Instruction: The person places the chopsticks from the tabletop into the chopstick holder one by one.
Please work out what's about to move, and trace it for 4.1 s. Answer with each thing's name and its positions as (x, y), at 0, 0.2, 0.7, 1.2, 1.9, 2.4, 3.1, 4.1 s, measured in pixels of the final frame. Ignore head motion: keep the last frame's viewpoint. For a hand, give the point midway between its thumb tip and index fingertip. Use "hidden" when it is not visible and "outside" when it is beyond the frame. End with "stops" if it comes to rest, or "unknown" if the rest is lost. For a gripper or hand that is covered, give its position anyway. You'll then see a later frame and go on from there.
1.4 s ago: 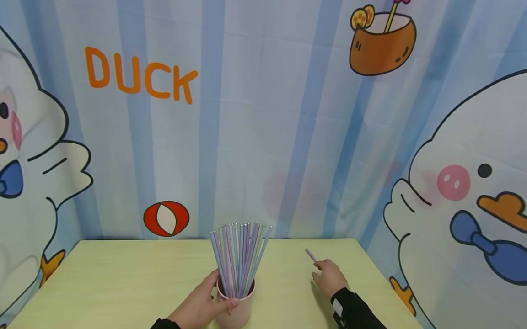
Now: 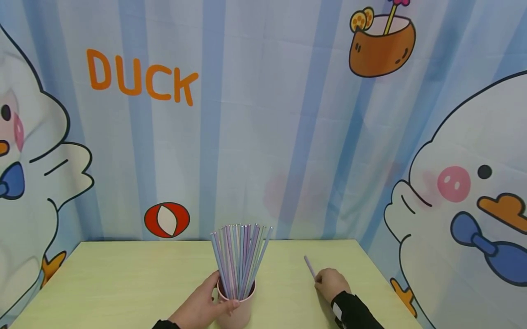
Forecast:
light purple chopstick: (311, 274) (308, 276) (293, 285) (295, 283) (281, 263) (271, 246) (268, 241) (258, 259)

